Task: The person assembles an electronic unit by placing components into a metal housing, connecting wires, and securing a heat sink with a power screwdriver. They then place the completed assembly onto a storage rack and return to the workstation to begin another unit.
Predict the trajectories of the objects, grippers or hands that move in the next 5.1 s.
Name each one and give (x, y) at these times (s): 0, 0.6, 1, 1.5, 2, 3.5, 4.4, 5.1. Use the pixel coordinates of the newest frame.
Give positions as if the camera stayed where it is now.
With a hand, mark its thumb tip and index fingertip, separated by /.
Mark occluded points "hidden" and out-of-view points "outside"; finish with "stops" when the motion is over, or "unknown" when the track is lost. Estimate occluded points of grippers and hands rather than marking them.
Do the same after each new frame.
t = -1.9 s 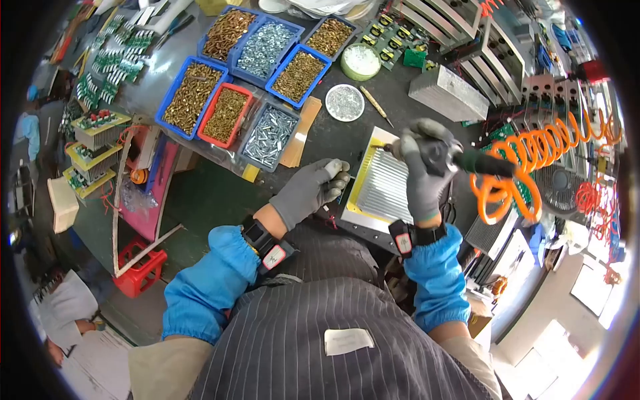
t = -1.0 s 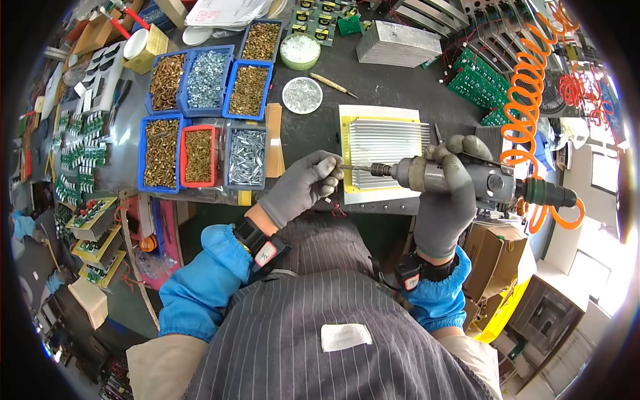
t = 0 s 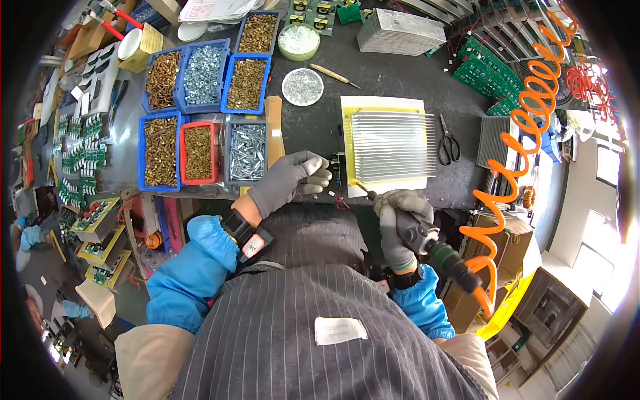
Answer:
grey pneumatic screwdriver: (420, 236) (424, 226) (424, 222) (418, 254) (411, 245) (424, 219) (421, 225) (453, 218)
left hand: (316, 158)/(325, 165) (319, 168)/(327, 174) (327, 162)/(342, 167) (452, 285)/(449, 260) (464, 287)/(451, 274) (478, 253)/(465, 236) (471, 264)/(460, 250) (318, 177)/(331, 181)
right hand: (384, 207)/(402, 202) (389, 201)/(407, 197) (385, 199)/(403, 187) (373, 221)/(393, 208) (376, 222)/(392, 219) (378, 205)/(394, 202) (383, 207)/(399, 203) (430, 201)/(451, 184)

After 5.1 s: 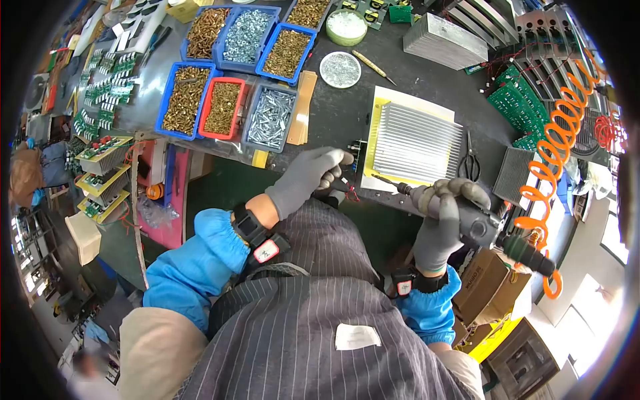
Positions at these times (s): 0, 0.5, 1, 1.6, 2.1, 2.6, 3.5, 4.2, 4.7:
grey pneumatic screwdriver: (468, 220) (481, 210) (481, 181) (504, 166) (509, 163) (516, 159) (469, 99) (549, 213) (541, 219)
left hand: (338, 151)/(349, 161) (354, 171)/(362, 189) (342, 165)/(344, 180) (211, 98)/(226, 108) (124, 2)/(127, 7) (136, 36)/(144, 28) (196, 154)/(199, 148) (228, 138)/(224, 140) (226, 155)/(229, 152)
right hand: (447, 197)/(472, 184) (483, 196)/(489, 181) (485, 166)/(486, 143) (511, 148)/(509, 123) (530, 221)/(520, 202) (522, 124)/(516, 117) (456, 65)/(464, 38) (551, 201)/(554, 162) (546, 206)/(552, 171)

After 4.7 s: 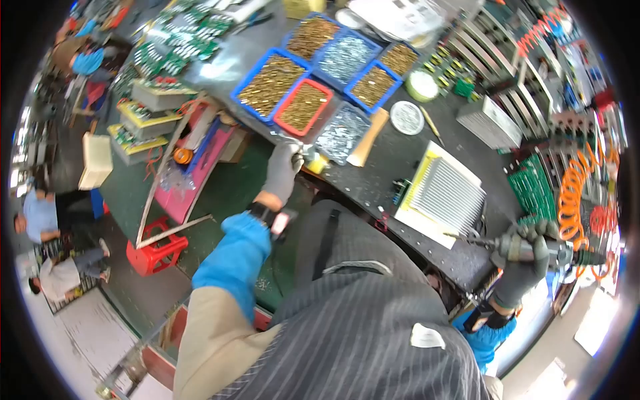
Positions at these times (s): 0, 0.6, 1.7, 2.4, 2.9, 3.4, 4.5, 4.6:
grey pneumatic screwdriver: (537, 252) (524, 252) (479, 247) (455, 250) (459, 244) (458, 244) (459, 239) (460, 239)
left hand: (295, 148)/(298, 146) (418, 209)/(420, 220) (376, 209)/(381, 218) (363, 192)/(368, 201) (363, 188)/(368, 198) (365, 188)/(369, 198) (407, 218)/(411, 234) (411, 227)/(414, 243)
right hand: (541, 241)/(548, 222) (517, 245)/(531, 225) (457, 230)/(473, 218) (432, 225)/(449, 222) (438, 220)/(452, 215) (438, 219)/(450, 216) stops

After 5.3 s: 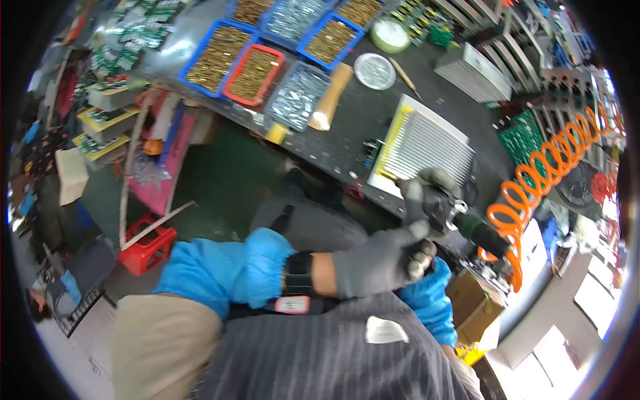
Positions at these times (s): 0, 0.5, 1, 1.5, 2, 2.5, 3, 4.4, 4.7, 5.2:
grey pneumatic screwdriver: (445, 210) (437, 214) (443, 212) (439, 217) (441, 230) (447, 218) (455, 218) (482, 253) stops
left hand: (425, 223)/(438, 239) (426, 213)/(432, 230) (428, 224)/(426, 245) (419, 231)/(435, 247) (425, 247)/(425, 266) (371, 221)/(376, 235) (320, 158)/(326, 168) (341, 172)/(347, 174) (354, 178)/(358, 181) (361, 182)/(362, 183)
right hand: (410, 185)/(432, 174) (262, 141)/(279, 121) (400, 184)/(418, 172) (408, 187)/(427, 182) (412, 192)/(435, 188) (414, 185)/(444, 178) (431, 192)/(461, 178) (470, 236)/(494, 211) stops

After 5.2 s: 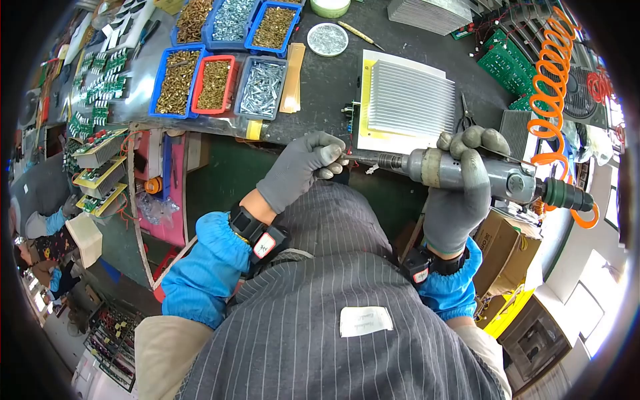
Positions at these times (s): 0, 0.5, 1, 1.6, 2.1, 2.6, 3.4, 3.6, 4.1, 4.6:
grey pneumatic screwdriver: (487, 177) (475, 164) (447, 155) (429, 162) (440, 146) (503, 174) (517, 179) (508, 175) (496, 176) (536, 195)
left hand: (337, 146)/(341, 147) (331, 148)/(342, 150) (321, 149)/(333, 150) (322, 138)/(333, 142) (326, 129)/(339, 136) (367, 137)/(380, 147) (383, 153)/(387, 162) (363, 142)/(370, 148) (258, 55)/(264, 56) (276, 4)/outside
right hand: (467, 160)/(486, 130) (440, 142)/(456, 130) (409, 131)/(429, 117) (389, 136)/(407, 127) (400, 130)/(422, 109) (484, 156)/(506, 135) (498, 154)/(511, 149) (486, 151)/(498, 143) (470, 151)/(486, 146) (515, 152)/(526, 155)

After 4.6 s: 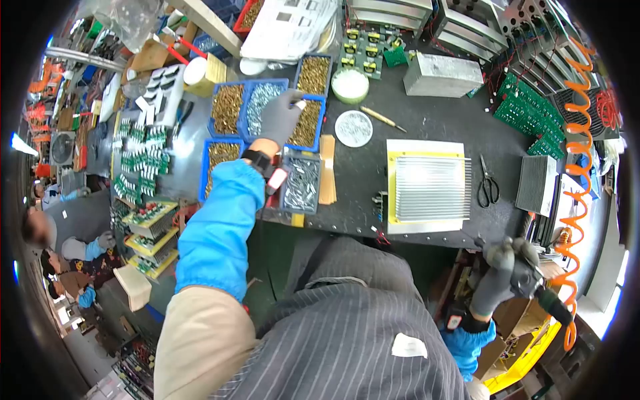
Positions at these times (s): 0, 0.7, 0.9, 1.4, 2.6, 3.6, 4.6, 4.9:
grey pneumatic screwdriver: (525, 280) (516, 313) (534, 294) (557, 274) (526, 230) (517, 230) hidden hidden
left hand: (301, 104)/(301, 96) (320, 74)/(318, 75) (371, 118)/(376, 120) (452, 223)/(454, 224) (436, 198)/(438, 182) (414, 183)/(415, 171) (314, 220)/(318, 213) (353, 205)/(356, 198)
right hand: (511, 244)/(521, 245) (507, 279)/(525, 277) (529, 276)/(548, 262) (552, 269)/(568, 246) (507, 218)/(519, 208) (498, 219)/(509, 209) unknown

